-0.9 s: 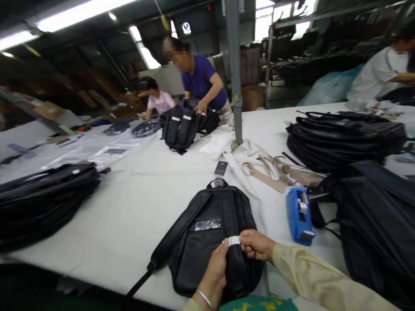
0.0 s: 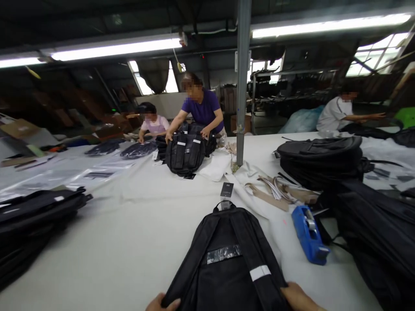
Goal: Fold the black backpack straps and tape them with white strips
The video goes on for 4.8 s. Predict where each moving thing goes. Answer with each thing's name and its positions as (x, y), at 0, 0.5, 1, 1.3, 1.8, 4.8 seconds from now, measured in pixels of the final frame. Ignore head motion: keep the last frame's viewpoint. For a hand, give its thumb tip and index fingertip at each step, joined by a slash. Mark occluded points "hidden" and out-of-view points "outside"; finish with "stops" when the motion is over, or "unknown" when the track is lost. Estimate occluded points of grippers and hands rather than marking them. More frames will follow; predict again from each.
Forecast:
black backpack: (226, 263) (219, 260) (218, 261) (220, 260) (222, 260) (228, 248)
left hand: (177, 295)/(171, 298) (186, 218)/(188, 218) (191, 205)/(194, 206) (198, 200)/(195, 201) (192, 213)/(188, 216) (202, 261)/(206, 266)
right hand: (272, 292)/(272, 293) (244, 236)/(242, 235) (195, 255)/(201, 264) (179, 268)/(186, 267) (190, 261)/(193, 257) (260, 236)/(253, 238)

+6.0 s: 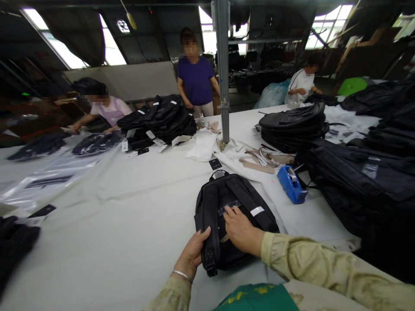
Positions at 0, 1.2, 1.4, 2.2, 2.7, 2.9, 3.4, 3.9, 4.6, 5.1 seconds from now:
white paper strip with brown back: (226, 235) (225, 263) (225, 260) (225, 248) (222, 231) (207, 237) (206, 237) (208, 240) (204, 238) (203, 234)
left hand: (213, 229)/(217, 226) (209, 228)/(207, 231) (208, 232)/(207, 232) (208, 238)/(202, 234) (206, 237)/(206, 245) (206, 237)/(207, 245) (202, 235)/(206, 245) (203, 238)/(204, 247) (200, 238)/(202, 245) (204, 232)/(207, 240)
right hand: (229, 234)/(226, 228) (201, 240)/(205, 246) unknown

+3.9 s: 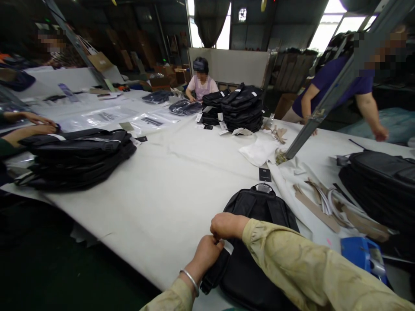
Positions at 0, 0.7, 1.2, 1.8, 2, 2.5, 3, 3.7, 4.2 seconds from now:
white paper strip with brown back: (226, 246) (224, 241) (225, 238) (226, 242) (231, 244) (226, 243) (226, 243) (228, 247) (224, 239)
right hand: (218, 238)/(217, 238) (224, 240)/(221, 239) (229, 243)/(231, 245) (229, 248)/(221, 239) (225, 239)/(219, 236) (222, 235)/(216, 237) (221, 236)/(217, 235) (220, 239)/(222, 240) (230, 252)/(224, 247)

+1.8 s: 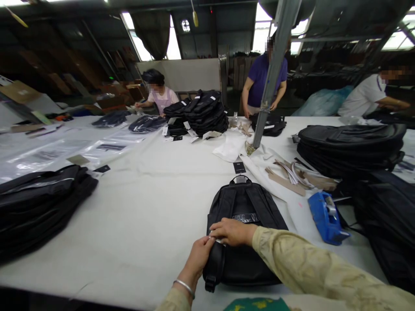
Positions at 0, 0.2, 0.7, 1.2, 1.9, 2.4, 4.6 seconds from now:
left hand: (217, 237)/(217, 244) (218, 239)/(217, 245) (216, 242)/(214, 250) (215, 239)/(211, 251) (214, 241)/(216, 248) (215, 238)/(215, 245) (214, 238)/(214, 240)
right hand: (219, 243)/(210, 239) (214, 237)/(208, 236) (211, 235)/(206, 239) (211, 236)/(208, 237) (211, 239)/(213, 239) (222, 247)/(216, 246) (345, 243)/(347, 247)

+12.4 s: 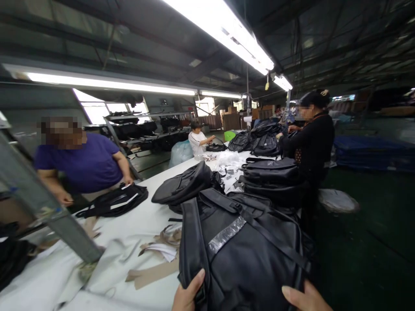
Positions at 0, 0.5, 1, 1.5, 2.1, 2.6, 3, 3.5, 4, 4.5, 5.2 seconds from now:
black backpack: (240, 251) outside outside outside outside hidden hidden hidden hidden hidden hidden

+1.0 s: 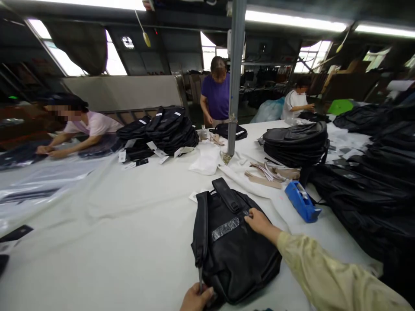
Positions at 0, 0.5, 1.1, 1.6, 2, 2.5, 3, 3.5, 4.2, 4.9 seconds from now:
black backpack: (233, 242) (236, 242) (245, 235) (251, 233) (244, 234) (240, 239) (247, 240) (252, 238) (253, 230) (247, 228)
left hand: (216, 287)/(209, 296) (214, 242)/(211, 248) (230, 222)/(225, 231) (224, 218)/(224, 217) (195, 228)/(200, 225) (192, 227)/(197, 229) (255, 201)/(261, 205) (243, 197)/(250, 199) (249, 197)/(256, 196) (248, 194)/(254, 193)
right hand: (246, 218)/(248, 215) (238, 220)/(238, 216) (256, 207)/(253, 205) (270, 213)/(265, 211) (285, 229)/(278, 226) (274, 234)/(267, 229) (261, 224)/(257, 223) (291, 245)/(287, 245) (259, 209)/(259, 214) (257, 203)/(257, 209)

